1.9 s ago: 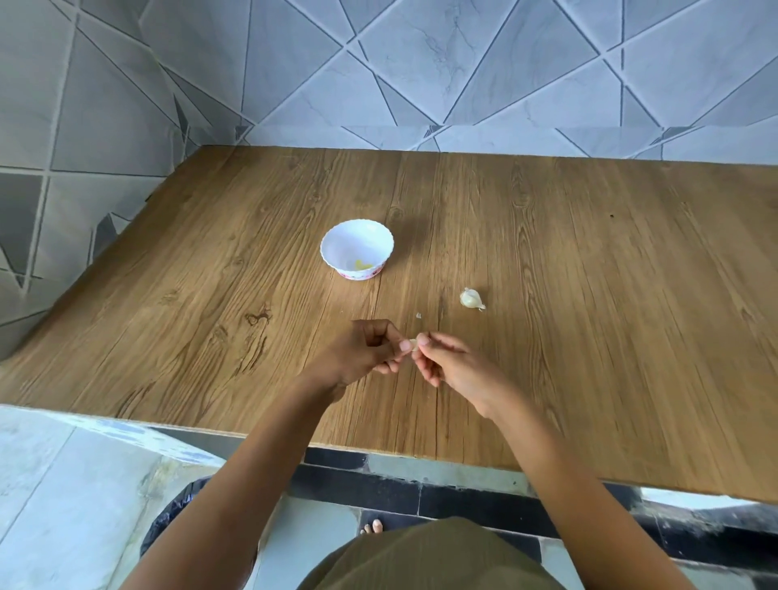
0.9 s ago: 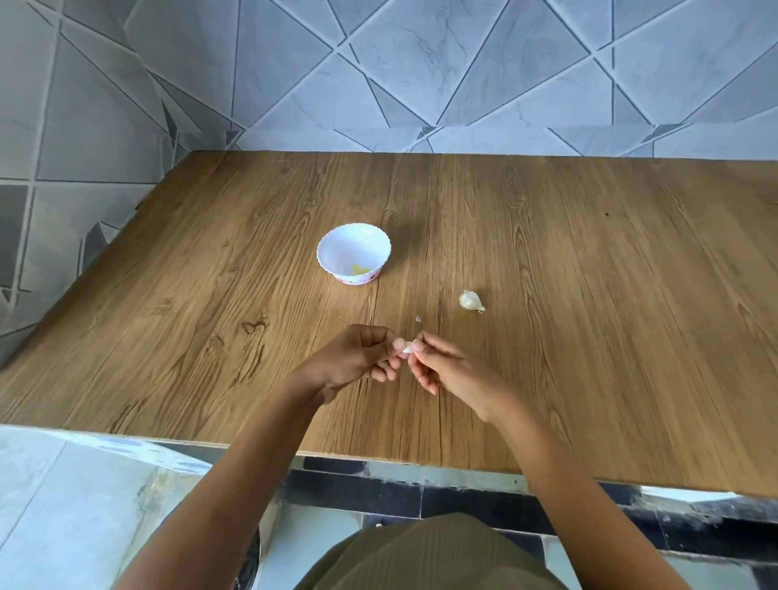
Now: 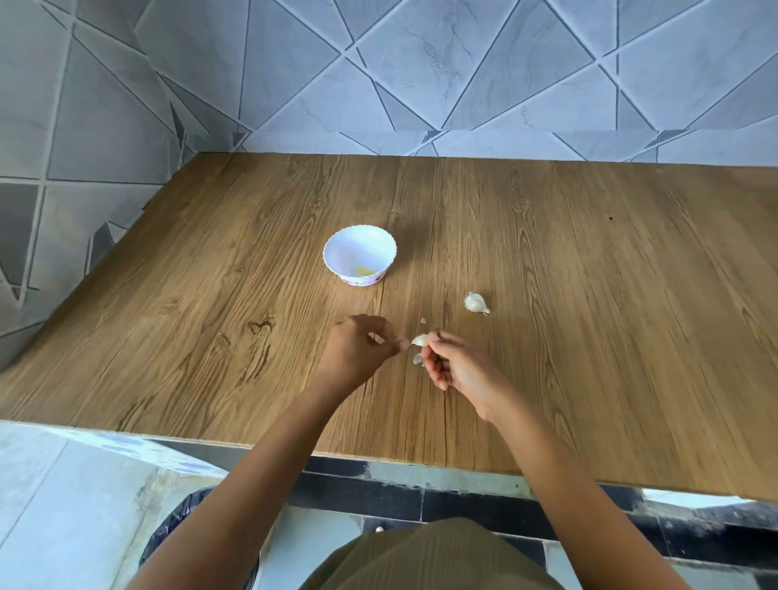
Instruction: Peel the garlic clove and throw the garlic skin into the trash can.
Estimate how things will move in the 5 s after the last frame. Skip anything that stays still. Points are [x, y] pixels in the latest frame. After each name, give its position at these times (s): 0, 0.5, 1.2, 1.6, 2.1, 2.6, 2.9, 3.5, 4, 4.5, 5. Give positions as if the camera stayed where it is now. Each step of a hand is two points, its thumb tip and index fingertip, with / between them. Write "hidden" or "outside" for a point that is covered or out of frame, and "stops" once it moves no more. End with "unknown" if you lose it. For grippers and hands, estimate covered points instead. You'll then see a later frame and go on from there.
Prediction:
left hand: [407, 340]/[399, 343] [413, 342]/[411, 343] [411, 337]/[413, 349] [406, 343]/[406, 359] [401, 350]/[407, 337] [414, 329]/[414, 354] [413, 327]/[409, 352] [422, 344]/[408, 352] [413, 341]/[411, 340] [401, 340]/[406, 340] [407, 342]/[407, 345]
right hand: [425, 336]/[419, 359] [421, 337]/[414, 356] [413, 330]/[408, 351] [409, 339]/[410, 359] [420, 335]/[415, 356] [415, 333]/[414, 350] [415, 337]/[410, 352] [416, 342]/[410, 362] [420, 335]/[420, 352] [419, 344]/[417, 349] [409, 353]/[408, 341]

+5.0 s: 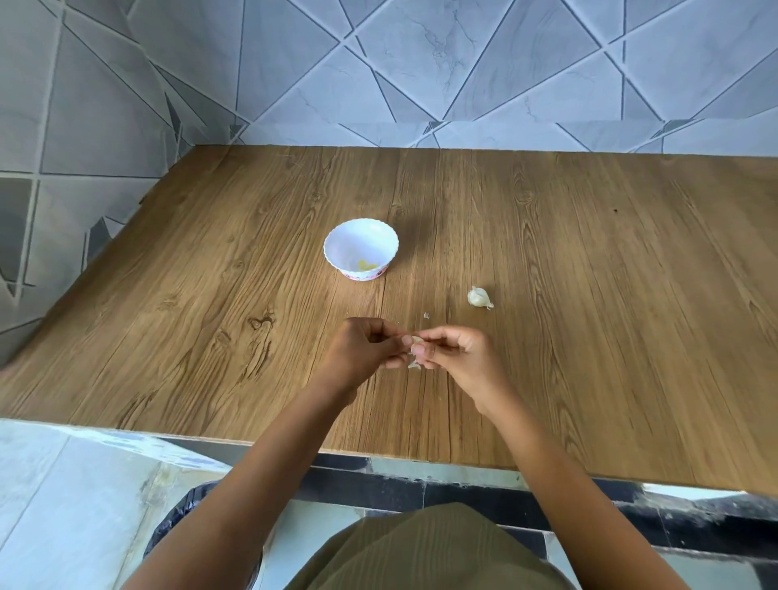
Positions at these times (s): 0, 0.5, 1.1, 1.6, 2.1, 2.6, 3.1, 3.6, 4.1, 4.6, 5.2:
small garlic clove: [415, 341] [419, 345] [422, 333] [437, 329] [430, 335] [417, 329] [354, 310] [347, 309] [340, 308] stops
papery garlic skins: [416, 362] [416, 362] [416, 362] [416, 362] [416, 362] [416, 362] [416, 362] [416, 362] [433, 352] [452, 374] [508, 361]
left hand: [411, 339]/[410, 342] [415, 344]/[419, 343] [413, 329]/[414, 332] [394, 334]/[395, 331] [420, 333]/[424, 330] [407, 333]/[415, 319] [353, 315]/[356, 305] [344, 311]/[364, 303] [400, 345]/[428, 336] [420, 362]/[426, 361] [459, 338]/[481, 346]
right hand: [413, 350]/[411, 338] [421, 353]/[421, 348] [422, 339]/[426, 330] [433, 340]/[438, 326] [436, 337]/[433, 330] [429, 336]/[427, 324] [445, 353]/[443, 332] [450, 365]/[455, 336] [461, 354]/[464, 328] [490, 329]/[473, 316] [455, 338]/[473, 333]

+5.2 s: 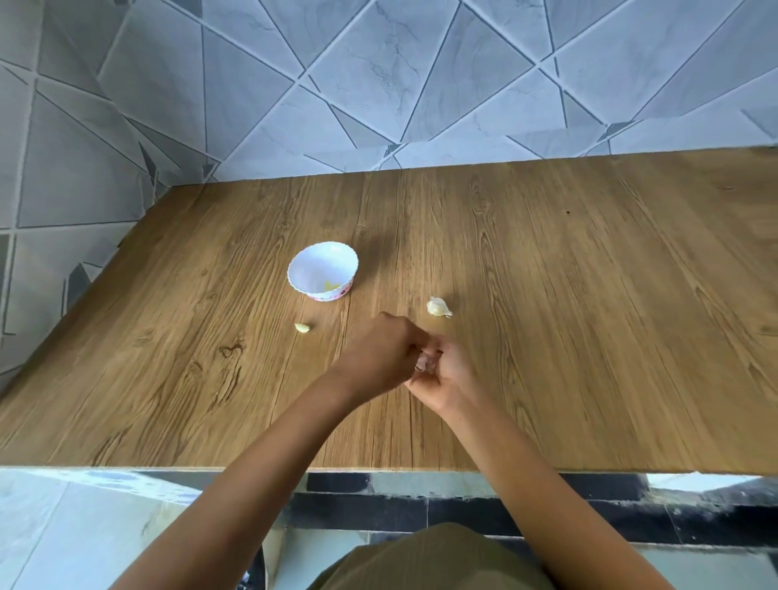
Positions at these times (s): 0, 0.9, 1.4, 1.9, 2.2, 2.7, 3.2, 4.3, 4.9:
papery garlic skins: [424, 362] [465, 367] [450, 364] [425, 367] [429, 370] [426, 373] [439, 368] outside hidden
left hand: [412, 346]/[435, 353] [378, 374]/[408, 377] [394, 373]/[403, 374] [411, 348]/[435, 348] [415, 345]/[431, 347] [397, 343]/[406, 335] [340, 359]/[345, 348] outside outside/[187, 585]
right hand: [412, 347]/[426, 340] [465, 335]/[442, 326] [449, 331]/[425, 325] [420, 348]/[414, 340] [423, 344]/[416, 339] [431, 343]/[409, 336] [443, 337]/[417, 331] [61, 579]/outside [195, 555]/[202, 575]

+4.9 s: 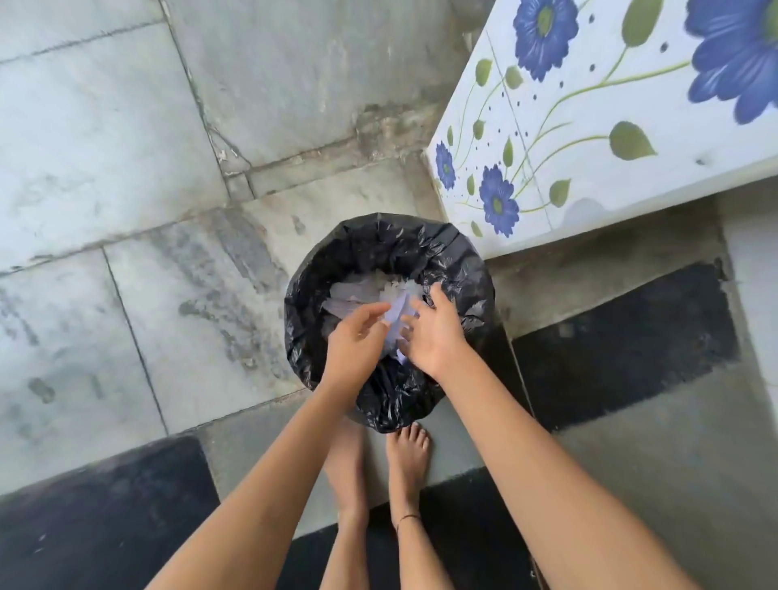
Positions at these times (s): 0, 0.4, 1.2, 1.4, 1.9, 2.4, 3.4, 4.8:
left hand: [382, 320]/[392, 305] [412, 302]/[414, 279] unknown

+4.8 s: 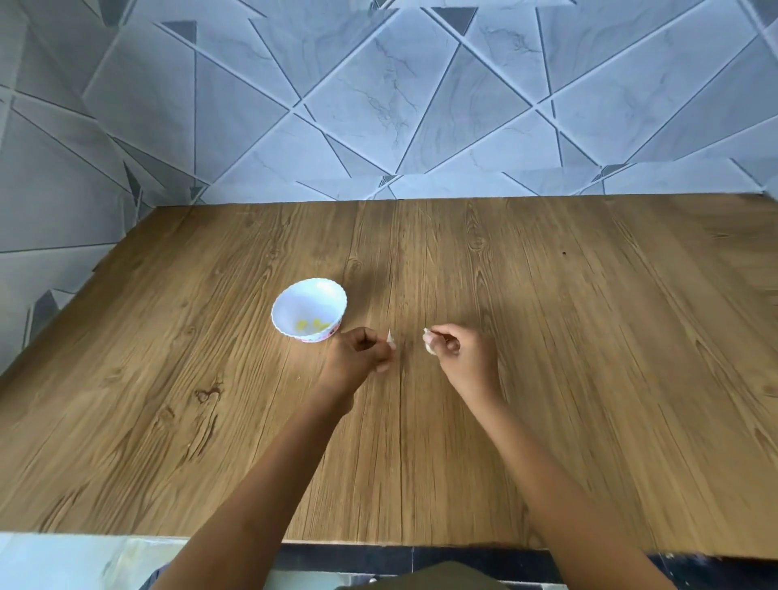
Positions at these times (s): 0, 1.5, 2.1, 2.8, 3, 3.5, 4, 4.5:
slender garlic clove: [391, 341] [361, 420] [364, 414] [361, 409] [363, 407] [354, 393] [353, 393] [363, 397]
left hand: [391, 346]/[389, 347] [357, 421]/[355, 425] [364, 411]/[364, 412] [358, 406]/[363, 408] [359, 404]/[361, 409] [349, 391]/[350, 402] [345, 395]/[346, 402] [355, 398]/[359, 401]
right hand: [428, 332]/[429, 328] [386, 420]/[398, 375] [368, 414]/[364, 416] [364, 403]/[359, 412] [367, 404]/[366, 411] [369, 402]/[374, 408] [368, 400]/[362, 395] [364, 392]/[357, 391]

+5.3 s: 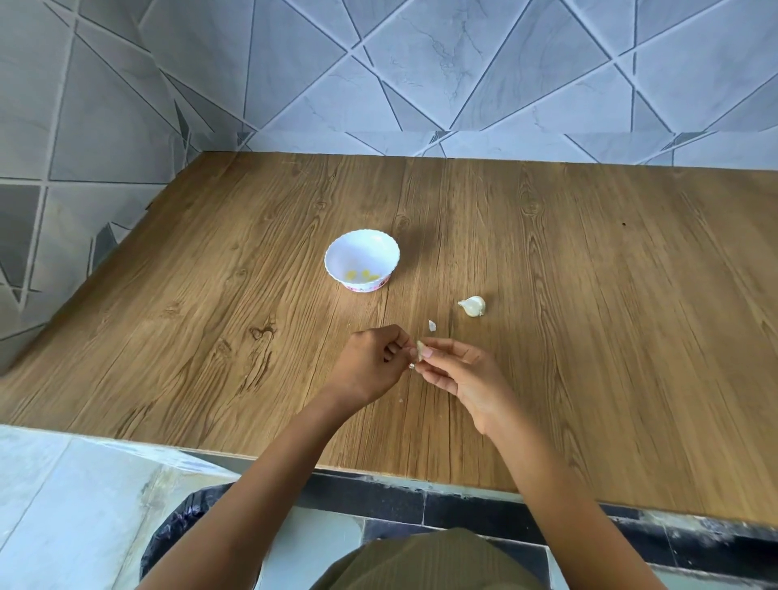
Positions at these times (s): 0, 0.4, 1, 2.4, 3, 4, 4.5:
slender garlic clove: [422, 349] [421, 348] [429, 350] [324, 324] stops
papery garlic skins: [412, 366] [411, 360] [410, 352] [404, 348] [414, 352] [447, 371] [456, 373]
left hand: [412, 348]/[413, 353] [410, 348]/[411, 354] [400, 349]/[402, 344] [325, 325]/[319, 321] [399, 340]/[430, 337] [432, 361]/[451, 360] [444, 354]/[467, 357]
right hand: [418, 349]/[415, 342] [416, 357]/[416, 342] [425, 347]/[427, 349] [433, 371]/[445, 341] [455, 359]/[462, 332] [450, 345]/[426, 341] [460, 349]/[446, 344]

